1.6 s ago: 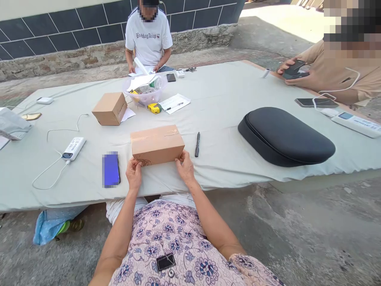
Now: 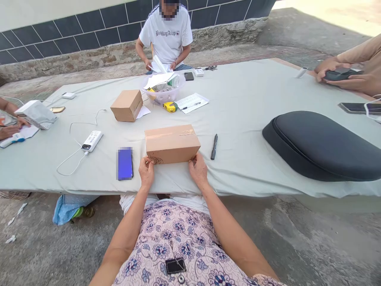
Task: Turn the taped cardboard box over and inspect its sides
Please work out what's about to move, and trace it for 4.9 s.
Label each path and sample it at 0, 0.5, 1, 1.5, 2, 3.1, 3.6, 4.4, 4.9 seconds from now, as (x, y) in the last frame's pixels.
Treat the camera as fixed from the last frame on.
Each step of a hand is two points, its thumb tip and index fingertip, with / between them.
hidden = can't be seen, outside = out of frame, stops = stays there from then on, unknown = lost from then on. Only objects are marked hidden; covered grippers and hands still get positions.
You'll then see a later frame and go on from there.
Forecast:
taped brown cardboard box: (173, 144) (172, 144) (172, 144) (172, 145) (172, 149) (173, 163) (176, 160) (175, 150) (173, 147)
left hand: (152, 161)/(150, 162) (152, 161)/(150, 162) (155, 161)/(153, 155) (154, 163)/(152, 155) (154, 166)/(152, 160) (157, 172)/(156, 172) (158, 172)/(158, 169) (156, 168)/(151, 157) (155, 167)/(151, 156)
right hand: (191, 162)/(190, 155) (191, 162)/(190, 154) (190, 162)/(190, 156) (191, 163)/(191, 156) (192, 165)/(192, 162) unknown

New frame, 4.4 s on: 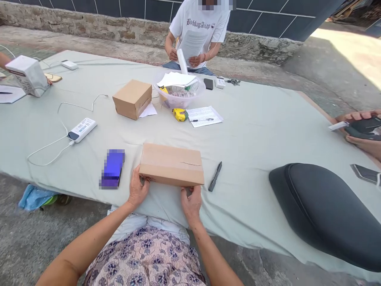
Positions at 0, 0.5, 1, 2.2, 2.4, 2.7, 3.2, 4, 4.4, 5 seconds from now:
left hand: (145, 179)/(143, 166) (145, 178)/(143, 165) (145, 176)/(143, 164) (143, 177)/(143, 167) (144, 176)/(144, 168) (144, 176)/(146, 166) (144, 176)/(146, 168) (144, 177)/(146, 171) (142, 178)/(144, 172) (149, 150)/(145, 140)
right hand: (184, 187)/(188, 186) (183, 186)/(187, 184) (182, 185)/(185, 181) (182, 185)/(184, 180) (182, 185)/(185, 182) (183, 186)/(186, 184) (183, 186)/(185, 182) (184, 188)/(186, 185) (184, 192)/(185, 185) (206, 169)/(209, 154)

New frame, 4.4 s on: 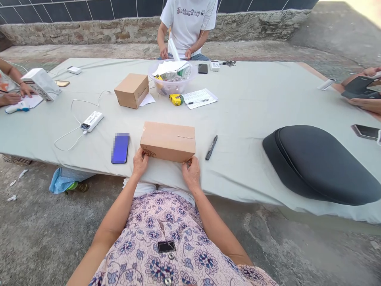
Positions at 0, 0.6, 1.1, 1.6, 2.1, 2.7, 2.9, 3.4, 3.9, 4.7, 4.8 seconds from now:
taped brown cardboard box: (168, 141) (169, 141) (170, 144) (167, 158) (169, 160) (168, 147) (168, 147) (168, 148) (169, 154) (176, 140) (176, 140)
left hand: (147, 155)/(148, 151) (149, 126)/(145, 121) (151, 137)/(148, 127) (160, 145)/(147, 144) (161, 149)/(151, 147) (157, 155)/(147, 136) (156, 154)/(143, 135) (155, 155)/(142, 137) (146, 147)/(146, 142) (168, 149)/(149, 146) (169, 149)/(149, 146)
right hand: (184, 163)/(185, 158) (197, 135)/(201, 126) (192, 141)/(195, 133) (174, 146)/(186, 152) (181, 148)/(183, 148) (181, 156)/(197, 140) (184, 153)/(197, 139) (193, 137)/(188, 138) (194, 148)/(191, 143) (178, 151)/(193, 147) (174, 151)/(192, 147)

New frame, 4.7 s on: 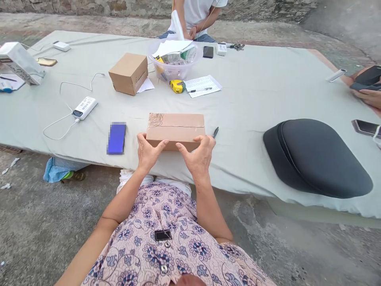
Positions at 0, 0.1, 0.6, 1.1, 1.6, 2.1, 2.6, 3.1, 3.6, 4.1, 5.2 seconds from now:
taped brown cardboard box: (176, 131) (176, 131) (170, 133) (168, 131) (168, 125) (155, 123) (170, 134) (168, 132) (168, 134) (172, 136) (167, 135)
left hand: (167, 141)/(147, 137) (169, 141)/(147, 137) (153, 135)/(142, 128) (165, 138)/(156, 123) (171, 147)/(165, 133) (153, 139)/(147, 130) (145, 136)/(148, 137) (158, 143)/(142, 137) (145, 143)/(142, 131) (137, 139)/(147, 131) (145, 141)/(145, 136)
right hand: (177, 144)/(193, 139) (174, 142)/(192, 139) (195, 144)/(204, 134) (181, 145)/(193, 137) (183, 144)/(182, 144) (173, 147)/(173, 144) (174, 151)/(175, 145) (161, 153)/(164, 148) (188, 143)/(199, 135) (202, 142)/(201, 143) (188, 151)/(197, 132)

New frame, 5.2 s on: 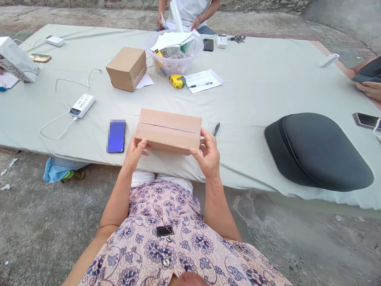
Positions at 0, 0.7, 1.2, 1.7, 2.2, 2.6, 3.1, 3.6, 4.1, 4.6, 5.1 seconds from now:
left hand: (145, 138)/(145, 133) (145, 130)/(139, 111) (157, 136)/(152, 112) (148, 127)/(146, 110) (156, 123)/(149, 112) (156, 122)/(149, 111) (154, 121)/(148, 111) (151, 138)/(136, 121) (170, 138)/(146, 120) (166, 138)/(147, 122) (152, 136)/(149, 123)
right hand: (190, 147)/(199, 128) (190, 143)/(197, 129) (202, 128)/(206, 115) (197, 127)/(200, 115) (201, 127)/(203, 116) (201, 127)/(203, 115) (200, 124)/(201, 113) (206, 140)/(213, 125) (177, 138)/(205, 120) (187, 138)/(203, 121) (189, 138)/(198, 122)

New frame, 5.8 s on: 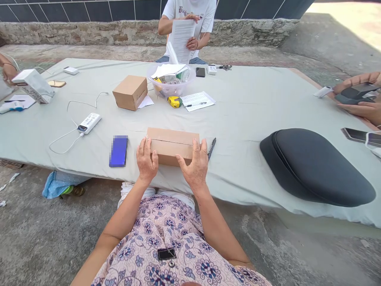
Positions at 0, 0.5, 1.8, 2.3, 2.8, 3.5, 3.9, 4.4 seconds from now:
taped brown cardboard box: (172, 146) (172, 147) (179, 141) (177, 140) (175, 139) (159, 140) (164, 140) (183, 157)
left hand: (154, 151)/(150, 139) (155, 151)/(150, 139) (149, 150)/(152, 145) (166, 143)/(154, 125) (183, 148)/(178, 133) (156, 152)/(153, 135) (153, 153)/(150, 136) (157, 149)/(157, 146)
right hand: (176, 154)/(193, 138) (177, 155)/(194, 139) (192, 158)/(205, 144) (186, 154)/(196, 139) (181, 158)/(192, 143) (177, 163)/(181, 149) (181, 162)/(186, 148) (202, 164)/(202, 155)

